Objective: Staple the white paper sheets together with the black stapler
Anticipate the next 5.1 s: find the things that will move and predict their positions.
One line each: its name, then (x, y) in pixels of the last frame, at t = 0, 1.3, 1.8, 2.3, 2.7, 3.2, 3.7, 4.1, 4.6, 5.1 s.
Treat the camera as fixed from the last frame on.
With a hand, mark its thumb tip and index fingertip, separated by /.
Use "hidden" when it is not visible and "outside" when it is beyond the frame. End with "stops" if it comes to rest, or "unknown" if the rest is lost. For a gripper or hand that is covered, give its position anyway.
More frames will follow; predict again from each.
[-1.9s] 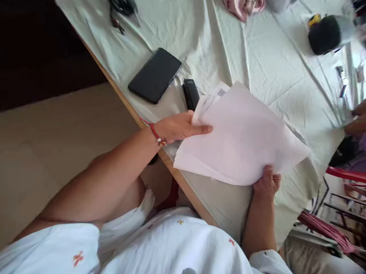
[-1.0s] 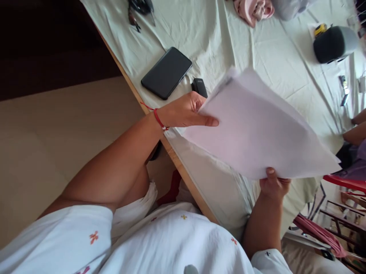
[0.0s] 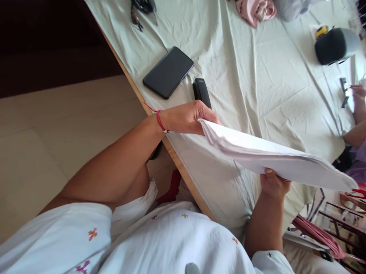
stack of white paper sheets: (273, 156) (247, 140) (244, 150) (234, 157) (233, 161) (231, 154) (231, 155) (232, 156) (237, 160) (229, 153)
right hand: (262, 167)/(276, 159) (262, 164)/(263, 161) (268, 151)/(281, 136) (255, 143)/(258, 144) (250, 143)/(253, 144) (250, 141)/(253, 141) (251, 143)/(253, 143) (254, 145)/(256, 147) (262, 155)/(263, 157) (253, 151)/(254, 154)

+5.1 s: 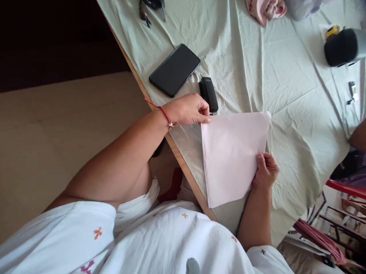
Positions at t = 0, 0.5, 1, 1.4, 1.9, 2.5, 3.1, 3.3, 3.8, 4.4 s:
left hand: (212, 124)/(205, 124) (212, 130)/(203, 127) (214, 125)/(202, 123) (212, 124)/(202, 123) (206, 125)/(198, 123) (207, 119)/(202, 119) (204, 117)/(198, 120) (208, 114)/(197, 119) (213, 120)/(202, 123) (212, 121)/(204, 125)

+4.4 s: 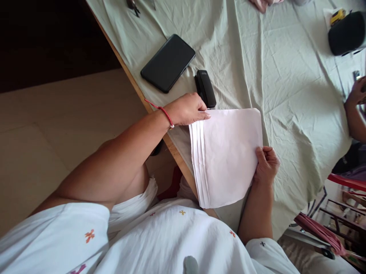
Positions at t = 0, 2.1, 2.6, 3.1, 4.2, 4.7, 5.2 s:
stack of white paper sheets: (228, 154) (245, 156) (271, 151) (270, 147) (267, 155) (251, 137) (243, 152)
left hand: (209, 117)/(201, 121) (212, 135)/(214, 128) (212, 137)/(209, 134) (216, 134)/(200, 128) (213, 136)/(209, 135) (230, 130)/(200, 124) (228, 141)/(205, 133)

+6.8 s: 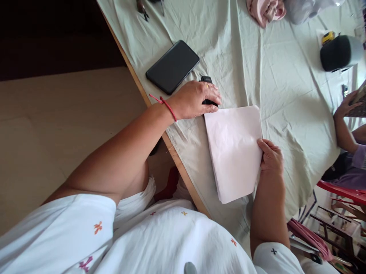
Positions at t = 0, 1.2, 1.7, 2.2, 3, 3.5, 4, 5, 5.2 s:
stack of white paper sheets: (233, 151) (237, 163) (237, 160) (234, 158) (235, 156) stops
black stapler: (209, 91) (211, 99) (209, 94) stops
left hand: (216, 110)/(222, 110) (228, 104)/(222, 111) (215, 132)/(207, 131) (211, 130)/(204, 129) (208, 128)/(200, 127) (210, 126)/(198, 127) (205, 128)/(202, 127) (210, 120)/(204, 121) (210, 124)/(206, 122)
right hand: (256, 139)/(258, 142) (265, 155)/(267, 156) (263, 152)/(263, 154) (258, 152)/(257, 155) stops

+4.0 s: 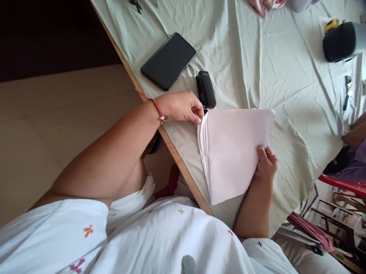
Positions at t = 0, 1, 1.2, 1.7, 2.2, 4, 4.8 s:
stack of white paper sheets: (234, 151) (234, 151) (234, 151) (233, 151) (232, 155) (273, 152) (257, 156)
left hand: (203, 124)/(200, 123) (208, 116)/(202, 117) (208, 120)/(204, 118) (209, 118)/(202, 118) (226, 109)/(208, 122) (221, 133)/(217, 133) (214, 135)/(218, 136)
right hand: (260, 145)/(257, 151) (260, 146)/(258, 149) (260, 146)/(258, 149) (262, 145)/(258, 152) (260, 148)/(257, 153) (268, 168)/(283, 161) unknown

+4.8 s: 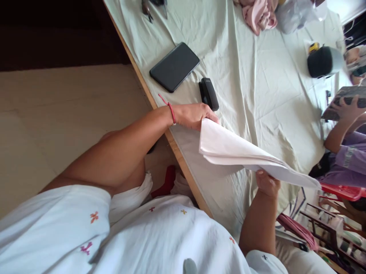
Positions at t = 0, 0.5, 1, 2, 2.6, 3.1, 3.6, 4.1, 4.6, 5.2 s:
stack of white paper sheets: (252, 154) (264, 158) (253, 137) (239, 133) (239, 155) (238, 154) (229, 155) (229, 151) (226, 150) (223, 148)
left hand: (214, 134)/(218, 136) (220, 134)/(221, 134) (218, 133)/(207, 128) (224, 122)/(202, 119) (230, 143)/(209, 134) (208, 130)/(204, 130) unknown

